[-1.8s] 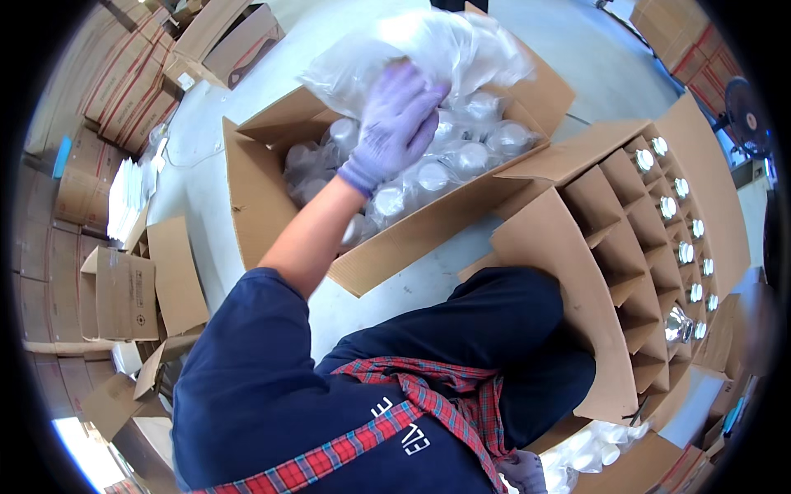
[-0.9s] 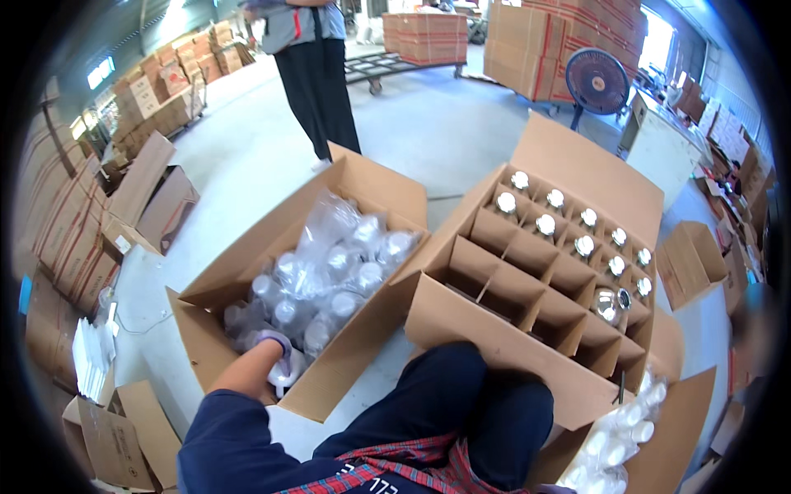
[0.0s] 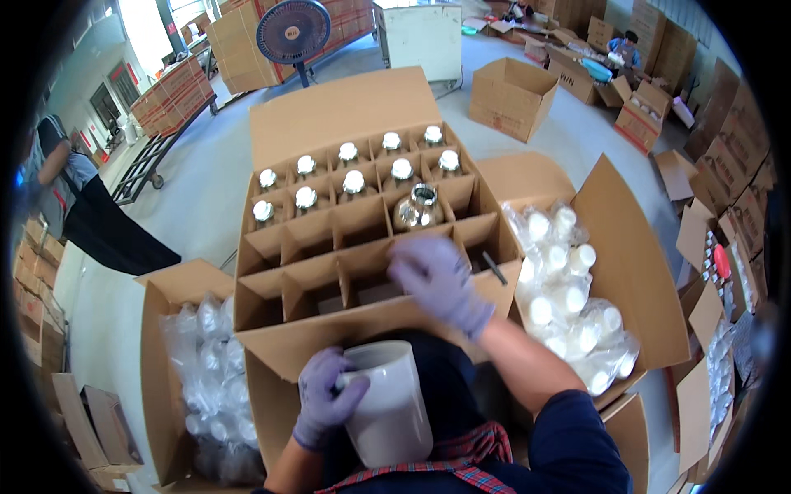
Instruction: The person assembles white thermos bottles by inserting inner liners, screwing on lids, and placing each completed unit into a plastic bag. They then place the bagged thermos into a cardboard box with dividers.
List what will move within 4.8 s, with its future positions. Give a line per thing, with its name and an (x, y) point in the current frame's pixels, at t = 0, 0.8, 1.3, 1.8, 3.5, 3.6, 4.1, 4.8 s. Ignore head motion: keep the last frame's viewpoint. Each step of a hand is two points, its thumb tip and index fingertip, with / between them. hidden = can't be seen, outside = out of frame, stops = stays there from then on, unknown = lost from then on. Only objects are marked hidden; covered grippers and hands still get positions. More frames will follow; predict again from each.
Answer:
grey-white thermos body with handle: (387, 405) (382, 404) (410, 437) (477, 452) (521, 414) (515, 418) (463, 447) (409, 439)
silver glass thermos liner: (447, 167) (347, 250) hidden hidden hidden hidden hidden hidden
grey-white thermos cup lid: hidden hidden hidden (394, 436) (418, 423) (367, 390) (376, 406) (379, 440)
left hand: (361, 382)/(349, 372) (322, 254)/(340, 222) (404, 432)/(365, 365) (377, 430)/(383, 434) (403, 462)/(403, 408) (372, 440)/(333, 386) (372, 440)/(372, 402) (307, 445)/(312, 432)
right hand: (397, 268)/(399, 254) (391, 322)/(393, 257) (394, 361)/(384, 349) (529, 447)/(524, 423) (539, 409)/(540, 380) (531, 417)/(531, 390) (522, 434)/(522, 407) (336, 423)/(339, 404)

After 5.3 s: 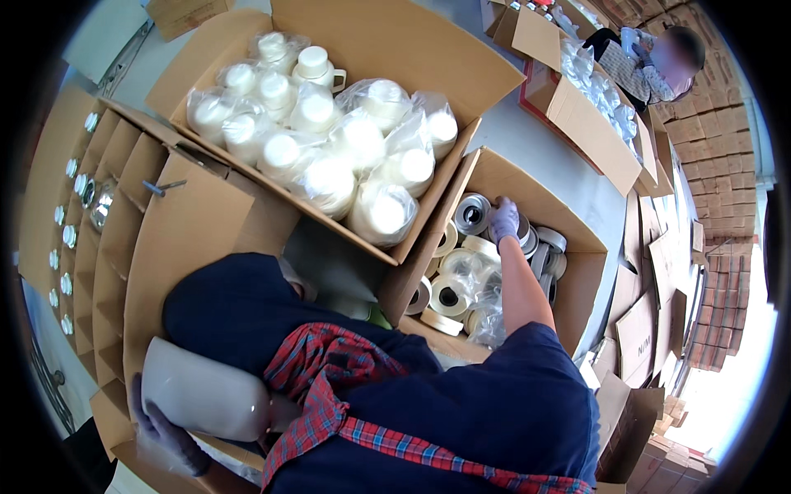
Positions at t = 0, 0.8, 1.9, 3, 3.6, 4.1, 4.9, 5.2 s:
grey-white thermos body with handle: (205, 393) (214, 397) (214, 397) (214, 397) (214, 397) (216, 401) (219, 397) (217, 408)
grey threaded thermos base: (517, 231) (490, 218) (133, 440) (78, 379) (93, 378) (138, 391) (144, 388) (138, 395)
left hand: (144, 401)/(136, 380) (155, 470)/(141, 452) (173, 462)/(112, 441) (103, 402)/(64, 385) (122, 410)/(83, 370) (147, 429)/(138, 396) (140, 411)/(129, 391) (143, 399)/(136, 373)
right hand: (493, 208)/(497, 198) (452, 215)/(462, 200) (162, 438)/(117, 414) (86, 367)/(71, 332) (86, 312)/(95, 301) (146, 375)/(137, 367) (169, 437)/(143, 398) (161, 436)/(124, 401)

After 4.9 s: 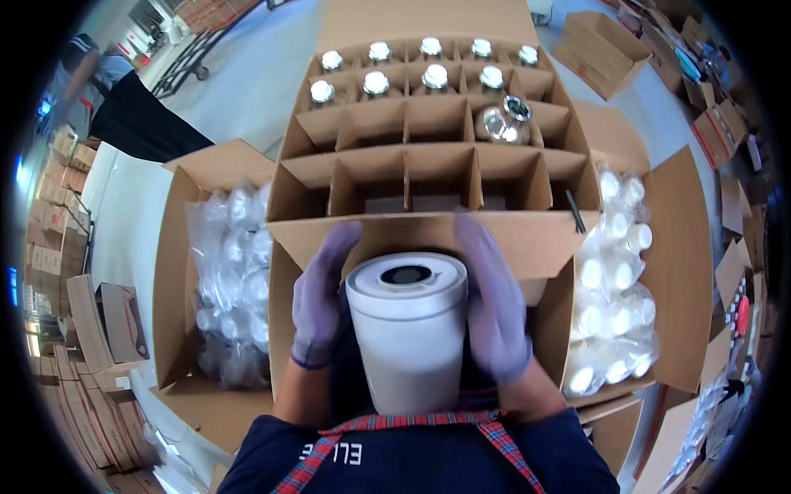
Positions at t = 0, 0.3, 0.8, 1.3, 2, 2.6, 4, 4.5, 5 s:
grey-white thermos body with handle: (409, 352) (404, 357) (427, 351) (393, 395) (399, 389) (441, 412) (419, 406) (432, 413) (453, 421)
grey threaded thermos base: (407, 283) (407, 286) (438, 284) (412, 360) (448, 424) (487, 443) (472, 436) (484, 445) (496, 440)
metal T-shaped key tool: (575, 211) (575, 211) (575, 211) (575, 211) (468, 442) (496, 444) (481, 456) (490, 448) (497, 440)
left hand: (329, 255)/(342, 229) (372, 273)/(395, 250) (361, 247)/(383, 220) (370, 270)/(404, 252) (483, 375)/(462, 378) (452, 367)/(444, 362) (466, 364)/(460, 370) (497, 386)/(475, 387) (437, 392)/(426, 378)
right hand: (418, 373)/(413, 299) (422, 368)/(415, 284) (475, 311)/(464, 220) (462, 409)/(437, 381) (500, 487)/(479, 479) (506, 461)/(505, 449) (511, 481)/(494, 478) (504, 483)/(485, 480) (504, 460)/(503, 446)

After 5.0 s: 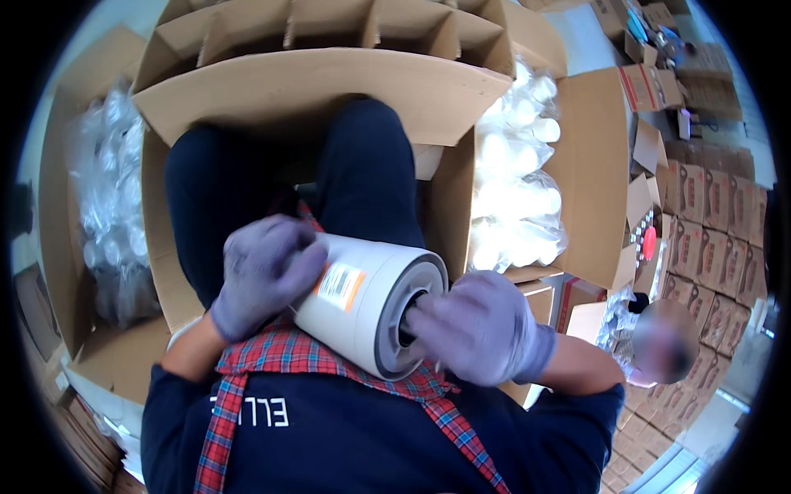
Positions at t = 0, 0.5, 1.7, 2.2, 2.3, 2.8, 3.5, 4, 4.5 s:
grey-white thermos body with handle: (352, 300) (369, 277) (284, 242) (284, 225) stops
grey-white thermos cup lid: hidden hidden (243, 137) (266, 116) stops
grey threaded thermos base: (409, 316) (420, 297) hidden hidden hidden hidden hidden hidden hidden
metal T-shaped key tool: (412, 315) (461, 294) (445, 55) (498, 75) stops
clear plastic bag: hidden hidden hidden (124, 308) (129, 292) hidden outside outside (212, 115)
left hand: (326, 262)/(310, 247) (330, 293)/(290, 278) (216, 218)/(231, 227) (143, 259)/(130, 269) (140, 285)/(119, 293) unknown
right hand: (426, 340)/(421, 320) (479, 322)/(470, 294) (444, 70)/(435, 57) (501, 175)/(503, 166) (486, 174)/(498, 164) (188, 70)/(197, 25) (291, 23)/outside (376, 7)/outside (324, 170)/(327, 156)

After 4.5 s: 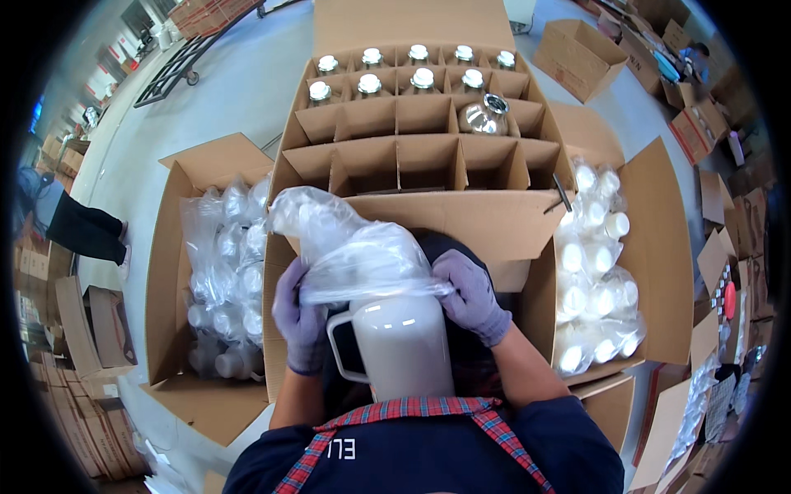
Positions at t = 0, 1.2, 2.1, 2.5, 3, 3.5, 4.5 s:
grey-white thermos body with handle: (400, 343) (441, 325) (625, 262) (616, 251) stops
clear plastic bag: (356, 247) (450, 281) (625, 258) (616, 249) stops
cream thermos body with handle: (606, 235) (606, 235) (606, 235) (606, 235) (617, 211) (445, 242) (418, 293)
silver glass thermos liner: (423, 83) (423, 83) (423, 83) (423, 83) (423, 83) (423, 83) (395, 55)
cream thermos cup lid: (615, 225) (615, 225) (615, 225) (615, 225) (632, 191) (463, 370) hidden
left hand: (319, 287)/(316, 270) (377, 362)/(360, 313) (529, 306)/(542, 294) (528, 302)/(534, 290) (519, 306)/(530, 293) (382, 180)/(399, 167) (327, 143)/(367, 134)
right hand: (434, 291)/(436, 280) (395, 327)/(374, 314) (593, 254)/(594, 254) (624, 235)/(622, 239) (629, 223)/(627, 228) (501, 309)/(494, 288) (407, 78)/(414, 49)

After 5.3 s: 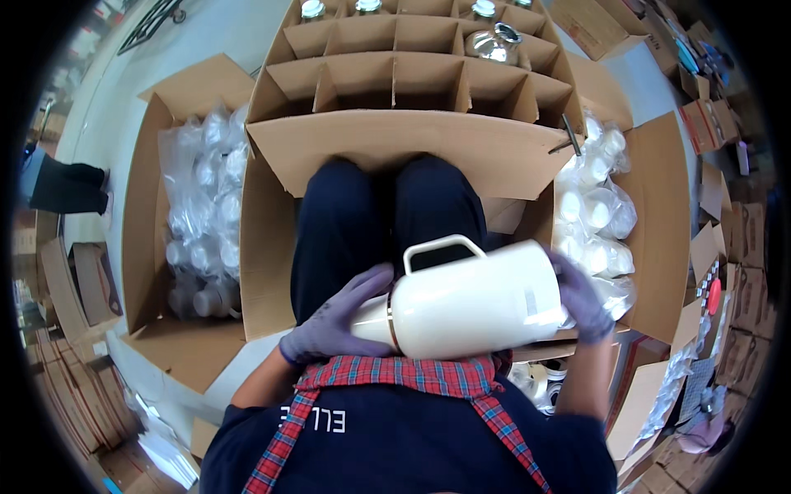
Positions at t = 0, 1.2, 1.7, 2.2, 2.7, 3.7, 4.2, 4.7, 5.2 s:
cream thermos body with handle: (473, 303) (483, 331) (548, 297) (483, 332) (449, 246) (404, 268) stops
cream thermos cup lid: (372, 321) (333, 295) (410, 291) (377, 292) (340, 285) (393, 330) stops
cream threaded thermos base: hidden hidden hidden hidden hidden (510, 343) (522, 332) (378, 215) (362, 135)
left hand: (384, 343)/(392, 278) (431, 432)/(450, 375) (394, 313)/(424, 258) (385, 232)/(400, 243) (368, 301)/(345, 269) (360, 165)/(368, 118) (487, 367)/(510, 287) (398, 295)/(327, 183) (388, 225)/(314, 111)
right hand: (532, 291)/(524, 253) (530, 308)/(525, 292) (572, 299)/(565, 282) (542, 321)/(541, 293) (512, 220)/(518, 197) (512, 346)/(524, 353) (569, 321)/(583, 297) (408, 241)/(427, 174) (382, 203)/(410, 101)

